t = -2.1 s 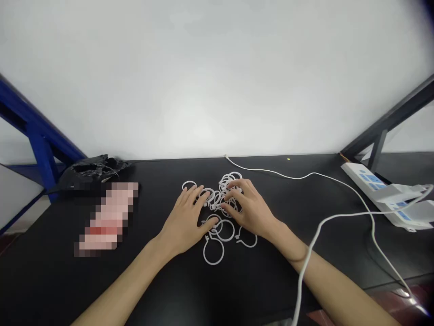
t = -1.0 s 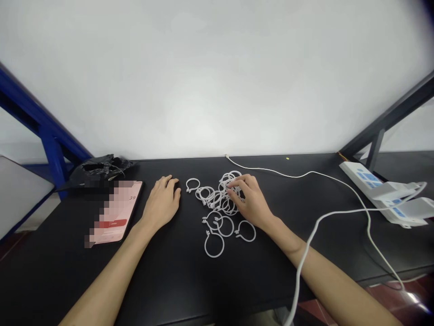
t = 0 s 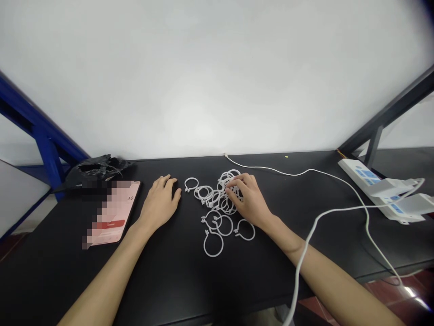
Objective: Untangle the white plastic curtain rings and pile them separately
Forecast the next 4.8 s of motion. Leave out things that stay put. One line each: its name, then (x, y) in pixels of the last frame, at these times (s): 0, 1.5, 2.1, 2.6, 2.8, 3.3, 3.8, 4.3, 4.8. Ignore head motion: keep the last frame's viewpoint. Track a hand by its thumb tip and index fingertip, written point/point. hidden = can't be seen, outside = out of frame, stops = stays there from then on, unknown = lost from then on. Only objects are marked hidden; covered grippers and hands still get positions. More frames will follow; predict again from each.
white plastic curtain ring: (191, 184) (191, 183) (182, 185) (182, 191) (182, 192) (180, 191) (181, 195) stops
left hand: (179, 189)/(175, 180) (181, 190)/(190, 181) (183, 188)/(184, 189) (183, 193)/(184, 194) (183, 193)/(184, 193) (180, 194)/(182, 191) (183, 195)/(185, 191) (186, 195)/(187, 191) (186, 195)/(187, 191)

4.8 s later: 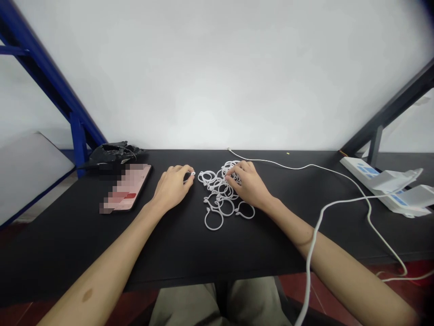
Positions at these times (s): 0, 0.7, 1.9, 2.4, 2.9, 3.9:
white plastic curtain ring: (189, 175) (190, 176) (211, 181) (212, 183) stops
left hand: (192, 176)/(193, 174) (193, 177)/(194, 176) (220, 188)/(216, 170) (218, 189)/(220, 180) (219, 192)/(220, 180) (220, 194)/(218, 181)
right hand: (227, 177)/(227, 177) (227, 178)/(227, 178) (224, 180)/(220, 182) (220, 183)/(215, 179) (221, 183)/(218, 185) (220, 183)/(216, 180)

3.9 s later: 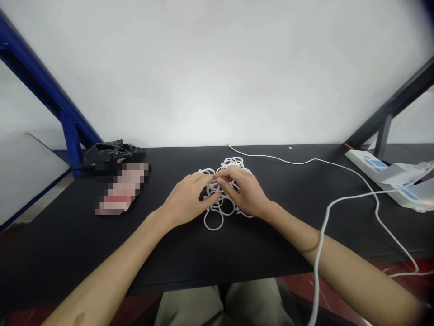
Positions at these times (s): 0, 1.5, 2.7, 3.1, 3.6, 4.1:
white plastic curtain ring: (212, 185) (196, 175) (190, 166) (172, 160) stops
left hand: (220, 193)/(218, 179) (202, 179)/(202, 167) (194, 168)/(189, 159) (188, 175)/(198, 164) (204, 181)/(210, 176) (204, 181)/(208, 180)
right hand: (219, 181)/(215, 178) (225, 175)/(221, 172) (227, 173)/(225, 172) (221, 182)/(220, 179) (216, 191)/(216, 184) (217, 187)/(217, 182)

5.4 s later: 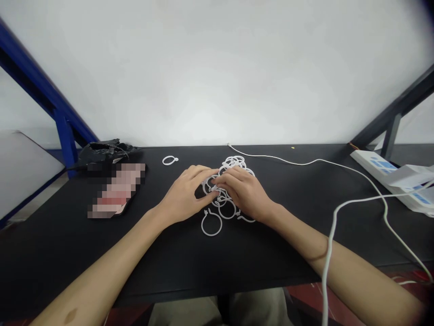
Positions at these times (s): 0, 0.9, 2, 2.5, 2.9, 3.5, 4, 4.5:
white plastic curtain ring: (210, 184) (203, 178) hidden (168, 166) stops
white plastic curtain ring: hidden hidden (202, 172) (201, 173) (211, 181) (215, 176) (216, 178) (214, 182)
left hand: (216, 191)/(220, 172) (212, 184)/(208, 171) (187, 170)/(193, 163) (197, 170)/(198, 169) (215, 178)/(218, 174) (215, 184)/(218, 162) (218, 185)/(219, 168) (218, 188)/(221, 172)
right hand: (221, 182)/(214, 186) (220, 182)/(216, 178) (218, 185)/(216, 184) (217, 186)/(215, 185) (217, 187)/(216, 179) (219, 182)/(220, 185) (220, 182)/(221, 172) (222, 180)/(218, 178)

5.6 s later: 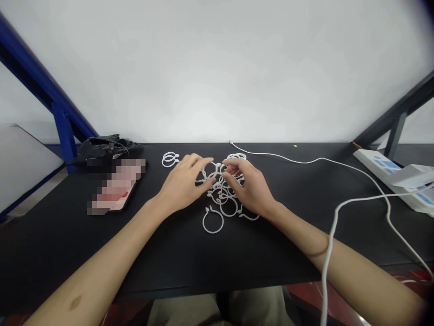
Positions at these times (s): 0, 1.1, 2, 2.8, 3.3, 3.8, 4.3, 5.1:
white plastic curtain ring: (210, 170) hidden (168, 168) stops
white plastic curtain ring: (199, 177) (199, 177) (214, 182) (190, 164) (171, 169) (170, 174) stops
white plastic curtain ring: (214, 221) (214, 221) (214, 221) (214, 221) (212, 218) (217, 182) (215, 182) (173, 177)
left hand: (213, 177)/(213, 160) (197, 180)/(204, 168) (225, 192)/(213, 178) (197, 168)/(192, 159) (175, 176)/(173, 164) (225, 193)/(218, 171) (222, 187)/(221, 171) (177, 182)/(175, 172)
right hand: (224, 174)/(223, 165) (219, 182)/(218, 180) (224, 178)/(220, 175) (213, 193)/(215, 183) (209, 209)/(208, 206) (220, 179)/(228, 181) (222, 179)/(221, 175) (213, 198)/(213, 185)

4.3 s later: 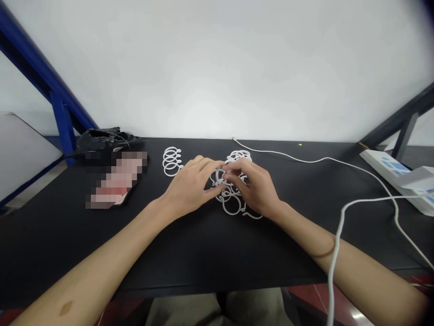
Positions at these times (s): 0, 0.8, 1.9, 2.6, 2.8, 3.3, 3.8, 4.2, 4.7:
white plastic curtain ring: (219, 177) (175, 172) (173, 174) (173, 174) (173, 174) hidden hidden hidden hidden
white plastic curtain ring: (216, 175) (216, 175) (217, 170) (216, 172) (219, 176) (192, 172) (176, 165) (179, 157) (179, 154)
left hand: (225, 183)/(224, 167) (179, 177)/(177, 167) (216, 176)/(216, 177) (221, 180)/(223, 160) (223, 185)/(224, 168) (198, 180)/(193, 162) (181, 169)/(172, 153) (190, 156)/(174, 137) (186, 153)/(182, 155)
right hand: (226, 175)/(224, 171) (215, 194)/(216, 182) (221, 182)/(218, 174) (227, 174)/(223, 170) (230, 173)/(228, 177) (224, 175)/(226, 167) (218, 189)/(220, 180) (220, 186)/(220, 181) (220, 186)/(222, 184)

